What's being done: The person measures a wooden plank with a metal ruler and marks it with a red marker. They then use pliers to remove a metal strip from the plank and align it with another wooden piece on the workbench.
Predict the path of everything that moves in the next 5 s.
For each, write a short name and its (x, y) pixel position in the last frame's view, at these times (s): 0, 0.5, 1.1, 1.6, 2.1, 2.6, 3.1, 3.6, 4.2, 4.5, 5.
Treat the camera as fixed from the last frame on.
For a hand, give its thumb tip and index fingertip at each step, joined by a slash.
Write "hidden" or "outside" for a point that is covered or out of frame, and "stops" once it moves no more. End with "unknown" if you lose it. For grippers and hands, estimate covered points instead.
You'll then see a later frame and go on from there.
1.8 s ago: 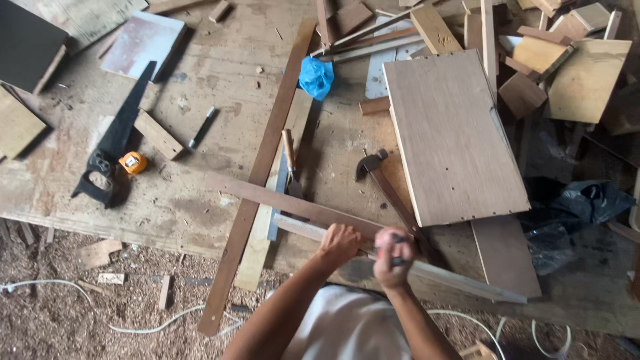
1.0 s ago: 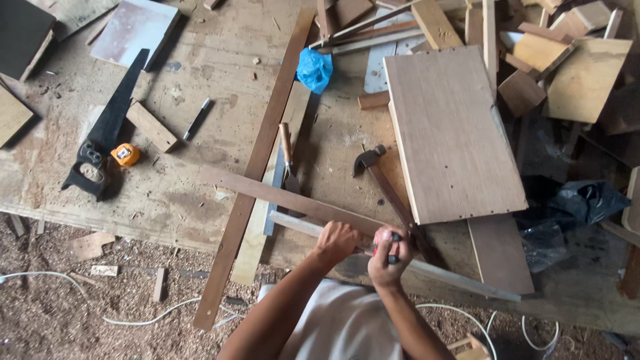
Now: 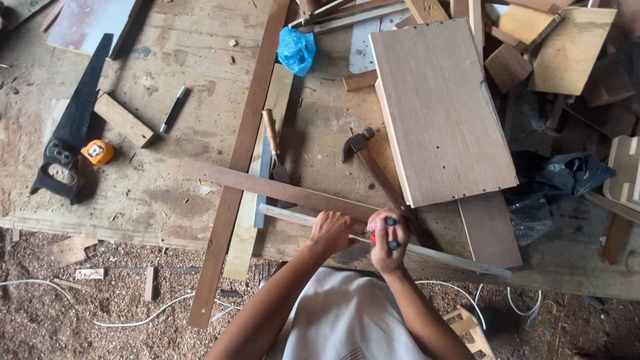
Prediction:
red and black handled pliers: (383, 234) (381, 224) (359, 209) (349, 192) (361, 206) (369, 213) (368, 216) (371, 217) (368, 218) (369, 217) (380, 219)
plywood plank with pale edge: (382, 241) (385, 236) (391, 237) (394, 236) (397, 237) (402, 237) stops
left hand: (357, 245)/(349, 228) (382, 247)/(384, 217) (363, 203)/(369, 196) (344, 183)/(353, 169) (357, 201)/(366, 187) (374, 218)/(383, 202) (372, 218)/(380, 202) (374, 223)/(382, 204) (371, 225)/(380, 195) (374, 229)/(370, 183) (392, 231)/(389, 215)
right hand: (380, 220)/(378, 222) (362, 225)/(381, 210) (397, 240)/(414, 224) (412, 236)/(413, 234) (415, 239)/(415, 235) stops

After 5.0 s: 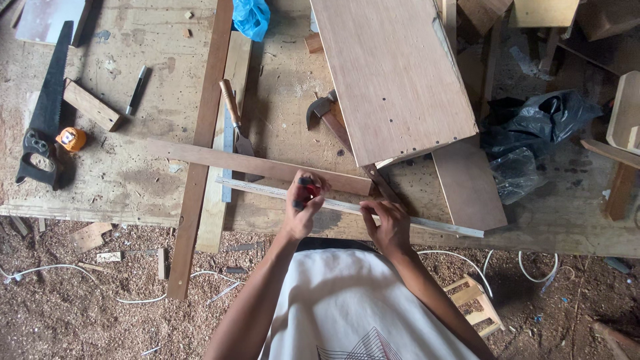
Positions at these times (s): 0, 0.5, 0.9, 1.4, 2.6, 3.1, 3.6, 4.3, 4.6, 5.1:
red and black handled pliers: (308, 190) (313, 191) (306, 189) (299, 189) (288, 201) (297, 206) (296, 205) (272, 190) (285, 187) (273, 174)
left hand: (321, 201)/(318, 185) (325, 193)/(320, 187) (317, 189)/(316, 187) (309, 191)/(310, 187) (273, 200)/(258, 180) (288, 211)/(274, 190) (287, 204)/(281, 186) (259, 203)/(255, 201) (275, 204)/(277, 211) (261, 198)/(273, 181)
right hand: (364, 209)/(365, 206) (362, 211)/(363, 208) (330, 217)/(335, 200) (316, 213)/(324, 207) (333, 209)/(334, 198) (334, 214)/(338, 201) (330, 208)/(333, 196) (340, 206)/(341, 194) (339, 202)/(340, 192) (340, 201)/(341, 189)

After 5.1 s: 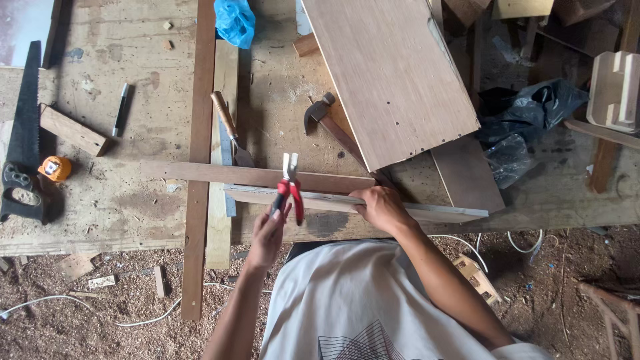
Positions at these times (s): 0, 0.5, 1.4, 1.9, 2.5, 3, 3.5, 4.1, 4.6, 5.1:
red and black handled pliers: (289, 188) (313, 197) (325, 214) (321, 207) (322, 208) (297, 201) (307, 207) (308, 217) (314, 217) (314, 219)
left hand: (281, 215)/(288, 194) (312, 233)/(309, 219) (318, 246)/(319, 222) (318, 229)/(311, 205) (313, 222)/(306, 212) (297, 223)/(289, 213) (308, 229)/(297, 210) (310, 219)/(299, 227) (317, 221)/(303, 224) (322, 222)/(303, 230)
right hand: (354, 208)/(353, 195) (355, 207)/(354, 195) (356, 210)/(355, 201) (354, 208)/(352, 197) (356, 207)/(353, 199) (354, 202)/(338, 185) (358, 200)/(335, 189) (351, 208)/(339, 193) (339, 213)/(337, 198) (333, 212)/(332, 201)

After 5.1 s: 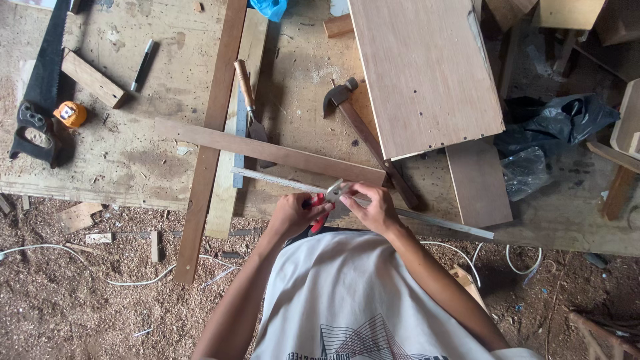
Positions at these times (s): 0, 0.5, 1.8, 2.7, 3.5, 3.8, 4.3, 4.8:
red and black handled pliers: (322, 204) (302, 205) (310, 221) (329, 221) (336, 212) (338, 208) (339, 208) (338, 202)
plywood plank with pale edge: (361, 201) (364, 201) (353, 182) (374, 201) (378, 198) (378, 196) stops
left hand: (330, 207)/(310, 213) (314, 217)/(297, 214) (322, 229)/(303, 226) (332, 221)/(320, 227) (341, 209)/(334, 218) (343, 208)/(338, 216) (345, 205)/(341, 214) (351, 223)/(322, 195)
right hand: (343, 199)/(343, 188) (366, 210)/(369, 195) (384, 200)/(381, 192) (385, 210)/(385, 199) (388, 210)/(388, 198) (387, 207)/(388, 197) (349, 183)/(354, 176) (343, 180)/(348, 178)

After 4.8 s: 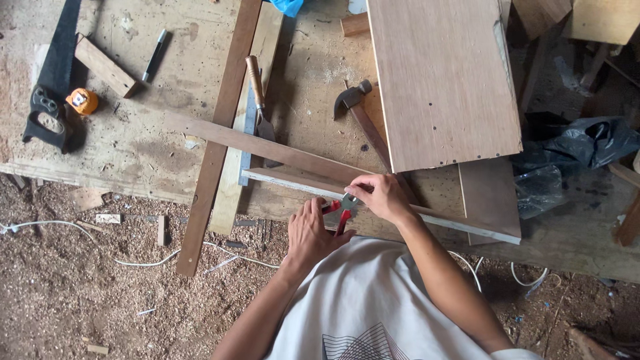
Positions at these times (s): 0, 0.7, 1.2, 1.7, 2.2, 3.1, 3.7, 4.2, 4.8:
left hand: (353, 233)/(325, 203) (340, 225)/(326, 207) (339, 227)/(324, 207) (341, 220)/(324, 206) (333, 204)/(320, 211) (342, 214)/(319, 215) (345, 209)/(320, 215) (347, 220)/(316, 213) (340, 221)/(317, 210)
right hand: (347, 188)/(352, 186) (383, 183)/(380, 179) (372, 207)/(378, 188) (371, 204)/(371, 188) (370, 200)/(360, 181) (370, 204)/(364, 175) (368, 206)/(363, 181) (368, 206)/(368, 171) (368, 205)/(370, 171)

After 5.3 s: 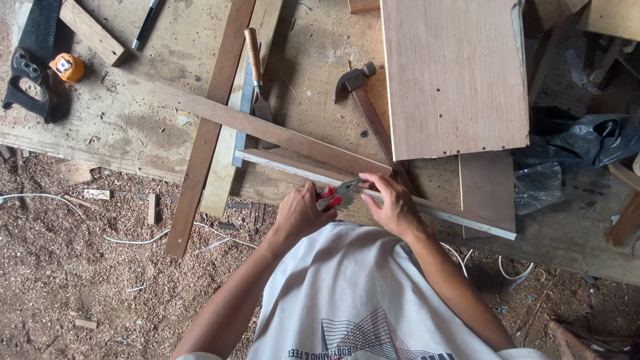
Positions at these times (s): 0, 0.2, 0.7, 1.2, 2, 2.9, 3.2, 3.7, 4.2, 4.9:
red and black handled pliers: (332, 197) (324, 197) (308, 201) (307, 194) (305, 185) (360, 213) (362, 212) (364, 212) (359, 216) (375, 226)
plywood plank with pale edge: (374, 191) (372, 192) (374, 189) (374, 187) (366, 189) (372, 197) (372, 198) (372, 198) (368, 199) (377, 204)
left hand: (331, 212)/(312, 197) (324, 215)/(314, 205) (300, 208)/(320, 222) (298, 193)/(326, 217) (317, 198)/(309, 189) (367, 219)/(348, 224) (370, 219)/(348, 224) (370, 219)/(353, 226) (361, 223)/(349, 223) (378, 227)/(375, 240)
right hand: (364, 196)/(362, 175) (366, 197)/(361, 175) (363, 190)/(353, 179) (364, 190)/(355, 175) (366, 186)/(366, 173) (395, 210)/(398, 201) (394, 213)/(398, 198) (395, 213)/(398, 195) (393, 215)/(398, 192) (404, 227)/(413, 212)

